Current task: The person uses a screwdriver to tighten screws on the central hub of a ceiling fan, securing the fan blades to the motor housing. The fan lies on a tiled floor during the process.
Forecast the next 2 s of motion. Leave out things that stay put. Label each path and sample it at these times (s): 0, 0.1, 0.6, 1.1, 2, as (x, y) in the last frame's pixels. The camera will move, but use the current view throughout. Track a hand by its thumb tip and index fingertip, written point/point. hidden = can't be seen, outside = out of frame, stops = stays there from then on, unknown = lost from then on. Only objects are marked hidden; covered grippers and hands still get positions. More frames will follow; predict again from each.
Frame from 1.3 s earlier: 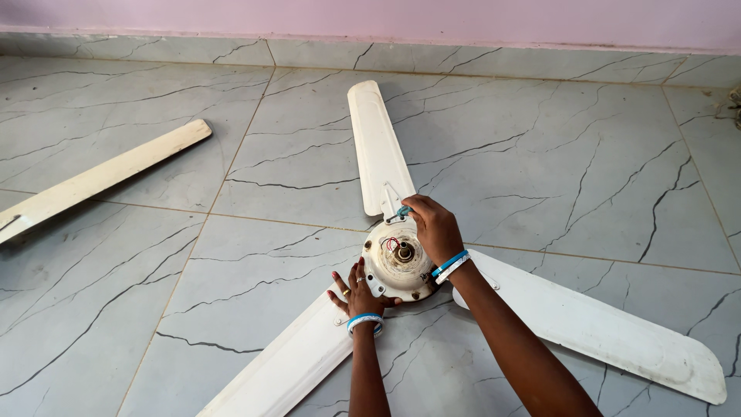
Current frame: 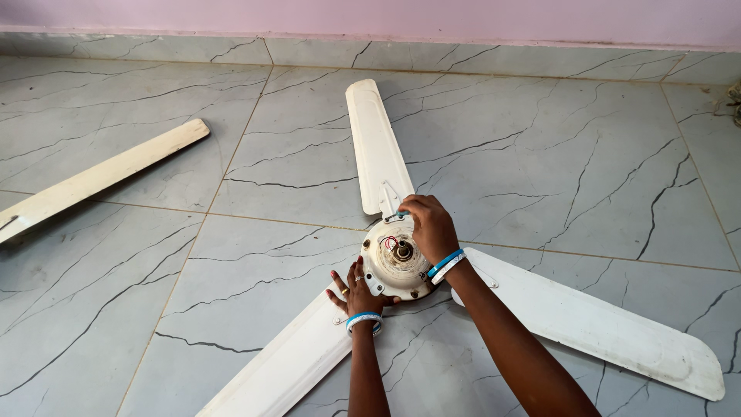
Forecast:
blue-handled screwdriver: (401, 214) (401, 214) (408, 210) (393, 225) (383, 230)
right hand: (412, 214)/(402, 208) (417, 215)/(404, 211) (404, 214)/(412, 206) (388, 221)/(398, 217) (380, 228)/(388, 219)

